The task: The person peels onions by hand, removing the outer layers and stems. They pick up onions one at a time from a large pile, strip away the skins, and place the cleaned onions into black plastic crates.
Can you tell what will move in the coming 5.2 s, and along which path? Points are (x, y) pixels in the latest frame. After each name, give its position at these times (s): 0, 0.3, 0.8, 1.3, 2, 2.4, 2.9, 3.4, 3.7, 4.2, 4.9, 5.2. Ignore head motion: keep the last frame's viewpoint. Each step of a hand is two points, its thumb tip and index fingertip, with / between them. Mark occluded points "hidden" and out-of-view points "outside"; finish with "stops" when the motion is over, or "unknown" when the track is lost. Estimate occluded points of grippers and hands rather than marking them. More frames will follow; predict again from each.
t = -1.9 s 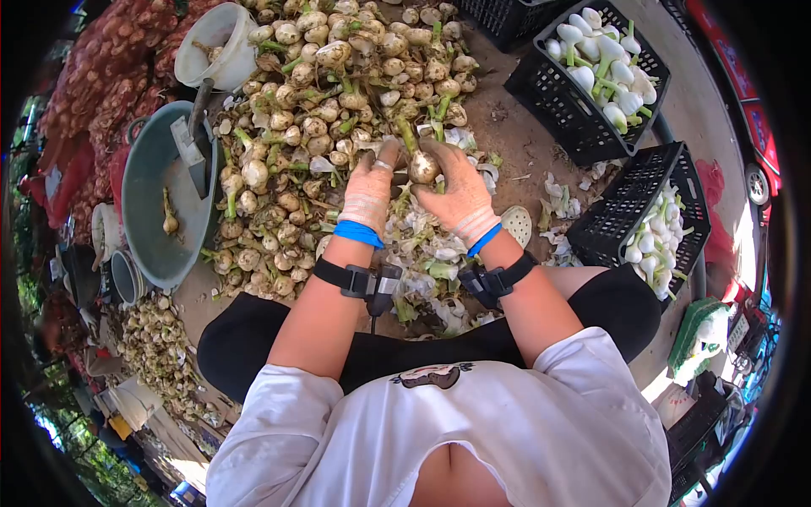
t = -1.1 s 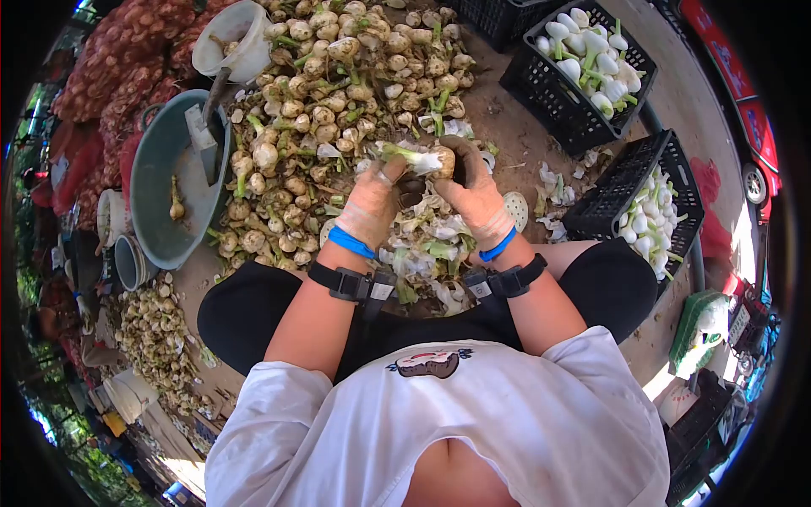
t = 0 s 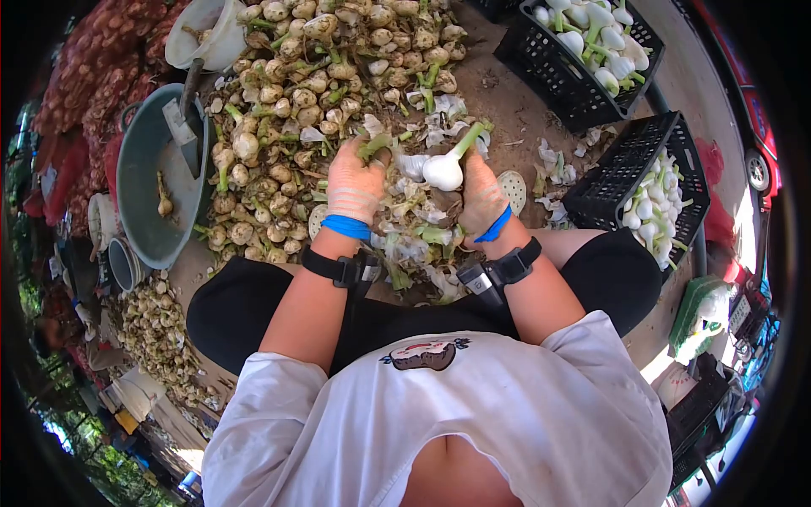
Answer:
onion with green stem: (444, 171) (447, 174) (464, 166) (667, 166) hidden hidden hidden hidden hidden hidden hidden hidden
onion with green stem: hidden hidden hidden hidden (420, 135) (420, 154) (433, 151) (430, 169) (450, 157) (490, 131) hidden hidden
left hand: (388, 155)/(371, 143) (389, 169)/(408, 161) (435, 206)/(425, 192) (299, 116)/(280, 102) (399, 109)/(385, 97) (396, 135)/(391, 134) (408, 160)/(406, 142) (371, 138)/(381, 130) (374, 143)/(393, 145) (412, 165)/(390, 159) (355, 178)/(350, 164) (391, 205)/(362, 196)
right hand: (465, 131)/(438, 146) (455, 140)/(435, 147) (471, 137)/(453, 137) (653, 152)/(640, 125) (417, 157)/(430, 112) (432, 169)/(427, 129) (453, 139)/(415, 156) (432, 141)/(411, 153) (465, 128)/(447, 132) (524, 115)/(502, 111) (417, 153)/(423, 138) (447, 151)/(440, 143)

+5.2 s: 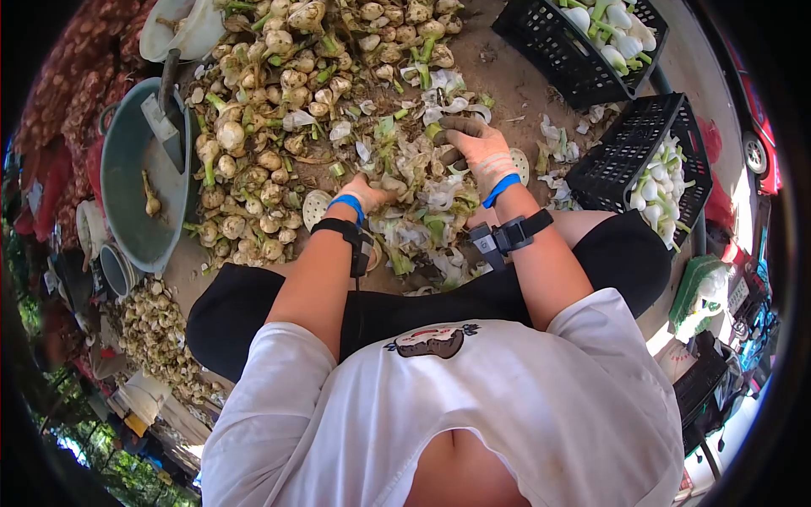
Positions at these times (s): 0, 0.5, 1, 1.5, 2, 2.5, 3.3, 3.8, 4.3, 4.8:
onion with green stem: hidden (395, 188) (426, 140) (435, 140) (452, 163) (446, 129) (451, 136) outside hidden hidden
onion with green stem: hidden hidden hidden hidden hidden hidden hidden (314, 76) (396, 100) (427, 140)
left hand: (389, 189)/(358, 179) (405, 199)/(376, 182) (393, 117)/(372, 104) (397, 131)/(393, 119) (358, 123)/(354, 100) (432, 152)/(400, 121) (417, 153)/(405, 138) (336, 103)/(331, 82) (389, 92)/(387, 87) (408, 115)/(397, 105)
right hand: (452, 132)/(443, 123) (427, 139)/(426, 145) (422, 162)/(426, 112) (425, 147)/(433, 115) (472, 107)/(431, 140) (461, 103)/(454, 104) (469, 100)/(445, 107) (593, 28)/(555, 1) (381, 114)/(399, 68) (421, 161)/(425, 97)

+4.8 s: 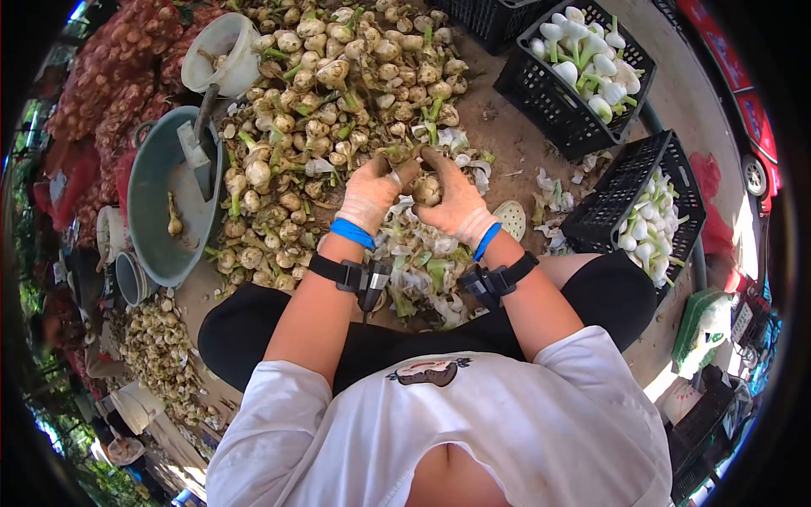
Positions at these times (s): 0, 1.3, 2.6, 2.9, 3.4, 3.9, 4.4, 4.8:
onion with green stem: (427, 189) (427, 168) (445, 198) (454, 190) (390, 192) (454, 85) (547, 53) (547, 53)
large onion with thick green stem: (333, 72) (333, 72) (333, 72) (333, 72) (333, 72) (331, 70) (375, 115) (415, 176)
left hand: (411, 167)/(403, 159) (399, 178)/(395, 167) (369, 162)/(384, 156) (373, 167)/(403, 164) (370, 167)/(395, 169) (341, 114)/(337, 91) (365, 104)/(372, 106) (393, 153)/(384, 153)
right hand: (421, 207)/(427, 152) (423, 196)/(435, 154) (472, 163)/(433, 185) (466, 162)/(449, 167) (447, 165)/(430, 158) (480, 73)/(472, 77) (388, 138)/(412, 100) (409, 194)/(417, 147)

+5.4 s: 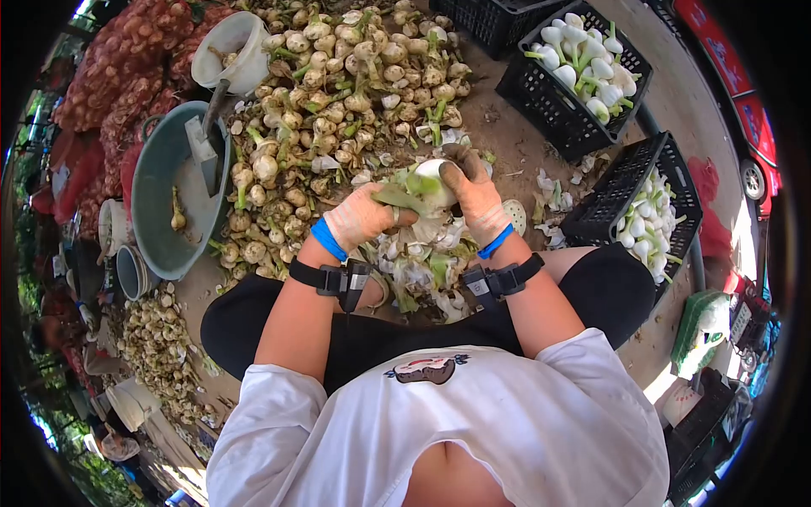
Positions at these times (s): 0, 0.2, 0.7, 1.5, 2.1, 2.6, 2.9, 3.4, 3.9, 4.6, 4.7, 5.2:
large onion with thick green stem: (435, 184) (442, 189) (446, 170) (439, 170) (435, 190) (519, 100) (585, 64) stops
large onion with thick green stem: hidden hidden hidden hidden hidden hidden (260, 152) (392, 172) (426, 189) (440, 189) (447, 188) (458, 183)
left hand: (405, 220)/(412, 207) (367, 172)/(378, 168) (394, 205)/(378, 187) (400, 172)/(403, 164) (371, 146)/(391, 146) (409, 210)/(403, 195) (278, 170)/(260, 148) (366, 150)/(367, 153) (393, 179)/(388, 164) (406, 218)/(404, 190) (387, 191)/(377, 168) (396, 226)/(395, 205)
right hand: (449, 164)/(442, 152) (469, 157)/(433, 170) (460, 159)/(450, 148) (467, 179)/(437, 164) (455, 163)/(428, 173) (534, 93)/(511, 86) (512, 92)/(486, 93) (376, 185)/(394, 144) (428, 199)/(419, 161) (469, 156)/(436, 161) (477, 153)/(434, 166) (467, 156)/(453, 155)

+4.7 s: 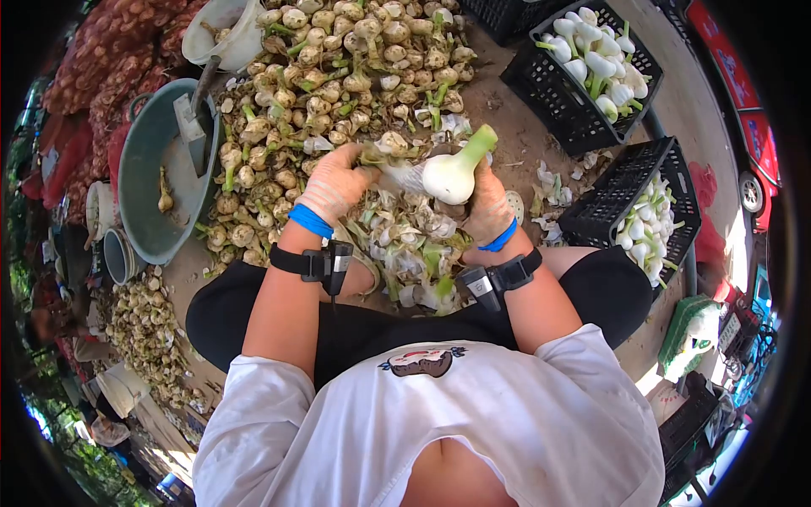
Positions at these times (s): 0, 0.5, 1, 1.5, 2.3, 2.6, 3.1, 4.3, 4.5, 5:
large onion with thick green stem: (447, 177) (458, 172) (456, 175) (540, 89) (601, 63) (601, 63) (601, 63) (601, 63) hidden hidden
onion with green stem: (393, 142) (393, 142) (393, 142) (393, 142) (428, 147) (442, 158) (447, 158) (466, 129) (596, 43) (602, 65)
onion with green stem: hidden hidden hidden hidden hidden hidden hidden (356, 72) (361, 45) (420, 74)
left hand: (384, 179)/(374, 153) (391, 216)/(390, 192) (431, 180)/(421, 166) (402, 198)/(390, 186) (408, 122)/(394, 119) (407, 138)/(395, 129) (426, 197)/(423, 178) (452, 175)/(441, 146) (382, 68)/(372, 45) (394, 45)/(376, 53)
right hand: (485, 145)/(436, 155) (471, 146)/(456, 144) (473, 140)/(455, 145) (559, 83)/(530, 72) (417, 156)/(435, 119) (448, 154)/(447, 127) (465, 138)/(459, 134) (494, 99)/(477, 101) (558, 52)/(534, 39) (415, 98)/(432, 61)

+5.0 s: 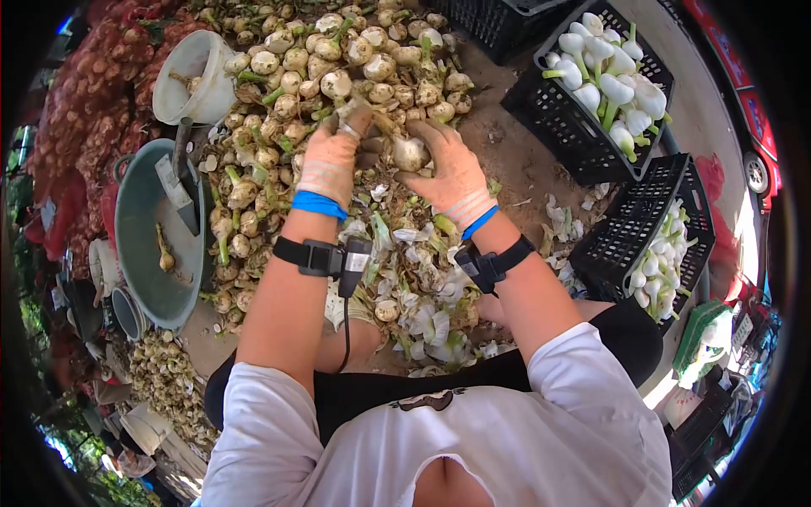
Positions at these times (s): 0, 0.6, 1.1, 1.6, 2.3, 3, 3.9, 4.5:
onion with green stem: (408, 152) (442, 276) (453, 257) (445, 270) hidden hidden hidden hidden
onion with green stem: (336, 84) (336, 84) (336, 84) (336, 84) (334, 81) (438, 237) (461, 292) (497, 223)
left hand: (373, 112)/(355, 113) (416, 227)/(401, 215) (426, 265)/(419, 242) (368, 215)/(383, 201) (340, 124)/(340, 100) (415, 196)/(408, 193) (387, 237)/(375, 216) (426, 310)/(444, 260)
right hand: (406, 174)/(423, 122) (431, 284)/(441, 224) (461, 251)/(447, 224) (473, 215)/(439, 226) (520, 121)/(497, 126) (423, 241)/(438, 190) (498, 225)/(450, 234) (510, 196)/(476, 184)

